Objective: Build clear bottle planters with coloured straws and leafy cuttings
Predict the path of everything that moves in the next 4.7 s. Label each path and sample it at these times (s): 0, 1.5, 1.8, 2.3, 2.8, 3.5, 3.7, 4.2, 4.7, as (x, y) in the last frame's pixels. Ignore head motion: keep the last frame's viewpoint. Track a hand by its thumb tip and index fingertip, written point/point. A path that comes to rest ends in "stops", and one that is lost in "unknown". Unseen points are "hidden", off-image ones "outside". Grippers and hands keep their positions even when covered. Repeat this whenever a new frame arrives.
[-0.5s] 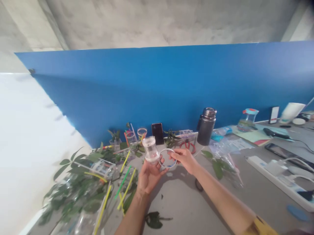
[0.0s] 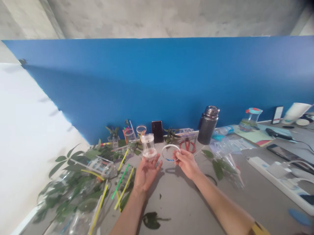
clear plastic bottle planter: (149, 148) (155, 149) (153, 149) (153, 150) (151, 149) (155, 150) (152, 149) stops
white tape roll: (171, 153) (172, 153) (168, 153) (169, 159) (165, 164) (166, 166) (164, 166) stops
left hand: (146, 155)/(150, 152) (151, 157)/(159, 155) (149, 157)/(158, 153) (148, 159)/(157, 156) (146, 157)/(151, 158) (150, 157)/(153, 157) (148, 157)/(152, 157) stops
right hand: (176, 153)/(173, 154) (178, 148)/(177, 154) (175, 152)/(172, 155) (175, 155)/(170, 151) (173, 164)/(171, 169) (173, 167)/(174, 171) (174, 169)/(172, 170) stops

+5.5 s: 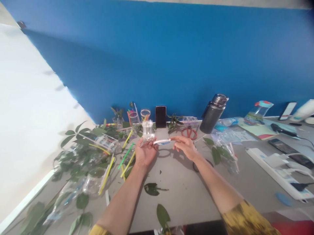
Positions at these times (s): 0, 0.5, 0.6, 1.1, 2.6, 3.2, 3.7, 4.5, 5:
clear plastic bottle planter: (148, 131) (156, 133) (157, 134) (163, 136) (169, 140) (162, 137) (168, 140) (166, 140) (162, 140)
white tape roll: (162, 142) (168, 147) (176, 150) (179, 145) (179, 144) (179, 143) (180, 144) (178, 148) (177, 150)
left hand: (144, 138)/(148, 138) (153, 139)/(155, 142) (154, 140)/(155, 141) (163, 143)/(157, 141) (167, 146)/(163, 145) (164, 144)/(157, 143) (167, 147)/(160, 144) (159, 142)/(164, 146) (153, 140)/(159, 144)
right hand: (174, 143)/(169, 140) (171, 146)/(170, 145) (172, 146)/(170, 145) (177, 139)/(175, 140) (180, 138)/(177, 133) (180, 138)/(177, 135) (180, 138)/(178, 135) (177, 137)/(175, 134) (174, 140)/(170, 137)

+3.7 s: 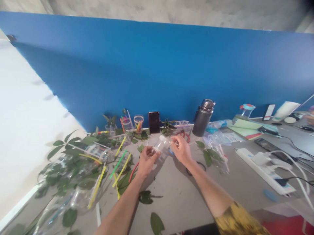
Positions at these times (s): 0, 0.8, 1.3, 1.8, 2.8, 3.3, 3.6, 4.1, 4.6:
clear plastic bottle planter: (161, 145) (159, 145) (156, 145) (156, 145) (161, 146) (155, 143) (157, 144) stops
white tape roll: (174, 149) (171, 153) (171, 155) (170, 158) (171, 156) stops
left hand: (161, 152)/(154, 150) (153, 148)/(157, 151) (146, 147)/(153, 149) (146, 147)/(154, 150) (159, 152)/(153, 146) (147, 146)/(149, 147) (147, 146)/(151, 148) (155, 147)/(154, 147) (154, 147)/(154, 150)
right hand: (173, 142)/(171, 139) (170, 142)/(169, 139) (167, 145)/(164, 142) (167, 145)/(163, 140) (169, 142)/(169, 144) (169, 142)/(166, 139) (168, 143)/(165, 139) (169, 143)/(169, 147) (168, 143)/(165, 141)

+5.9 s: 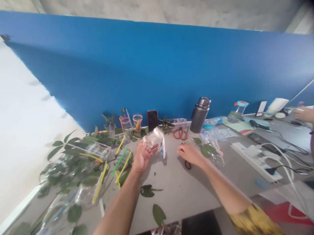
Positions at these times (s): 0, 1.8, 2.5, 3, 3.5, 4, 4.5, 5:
clear plastic bottle planter: (153, 138) (157, 138) (160, 140) (154, 142) (146, 137) (146, 136) (151, 137) (157, 140)
white tape roll: (163, 149) (167, 155) (170, 157) (168, 160) (161, 164) (162, 160) (161, 161) (168, 169)
black-handled scissors: (187, 163) (193, 156) (194, 148) (193, 150) (185, 167) (186, 170) stops
left hand: (146, 142)/(147, 140) (151, 145)/(147, 134) (151, 147)/(150, 134) (147, 143)/(156, 145) (142, 142)/(152, 140) (142, 142)/(151, 142) (143, 141)/(153, 144) (152, 144)/(149, 139)
right hand: (180, 152)/(181, 156) (199, 159)/(199, 152) (195, 147)/(190, 142) (190, 149)/(185, 143) (187, 169)/(185, 162) (175, 156)/(175, 158) (161, 146)/(163, 154) (158, 155)/(162, 162)

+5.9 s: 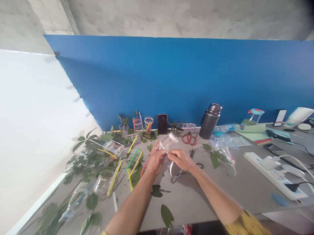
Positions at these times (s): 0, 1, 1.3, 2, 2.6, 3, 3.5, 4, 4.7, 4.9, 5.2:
clear plastic bottle planter: (169, 143) (165, 139) (166, 140) (160, 137) (165, 138) (166, 139) (166, 143) (167, 146) (172, 143) (172, 143) (168, 143)
white tape roll: (176, 169) (174, 160) (173, 162) (168, 162) (164, 165) (167, 169) (177, 173) (176, 169) (178, 166) (178, 166) (174, 162)
left hand: (167, 150)/(164, 142) (159, 144)/(158, 144) (160, 144)/(158, 142) (154, 142)/(155, 143) (156, 142)/(159, 143) (158, 143)/(159, 143) (158, 141)/(163, 148) (160, 143)/(167, 153) (169, 149)/(165, 145) (168, 148)/(164, 146) (163, 144)/(161, 149)
right hand: (168, 156)/(173, 162) (173, 154)/(172, 156) (168, 153)/(169, 152) (178, 144)/(177, 150) (166, 158)/(167, 150) (168, 157)/(167, 159) (170, 157)/(171, 160) (169, 157)/(167, 148) (172, 151)/(172, 155) stops

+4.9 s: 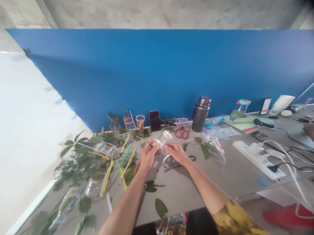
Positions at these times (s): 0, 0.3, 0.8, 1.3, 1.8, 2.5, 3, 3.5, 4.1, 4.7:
clear plastic bottle planter: (163, 140) (160, 140) (157, 135) (153, 135) (156, 138) (158, 137) (155, 137) (158, 136) (159, 135) (164, 139)
white tape roll: (170, 161) (167, 158) (161, 156) (163, 159) (167, 155) (165, 153) (164, 156) (161, 154) (166, 159) (169, 173)
black-handled scissors: (188, 159) (188, 159) (188, 159) (188, 159) (188, 159) (188, 159) (188, 166) (189, 163) (195, 149) (187, 151)
left hand: (160, 144)/(156, 143) (154, 141)/(153, 146) (152, 141)/(150, 141) (147, 138)/(147, 142) (149, 142)/(153, 143) (150, 141)/(156, 145) (149, 140)/(155, 145) (151, 139)/(155, 143) (153, 140)/(157, 137) (156, 142)/(160, 140)
right hand: (163, 147)/(166, 153) (164, 146)/(164, 152) (160, 152)/(164, 153) (162, 149)/(162, 152) (163, 149)/(161, 147) (163, 148)/(163, 145) (191, 162)/(190, 162) (196, 161)/(194, 161) (191, 158)/(191, 152) (189, 159)/(193, 156)

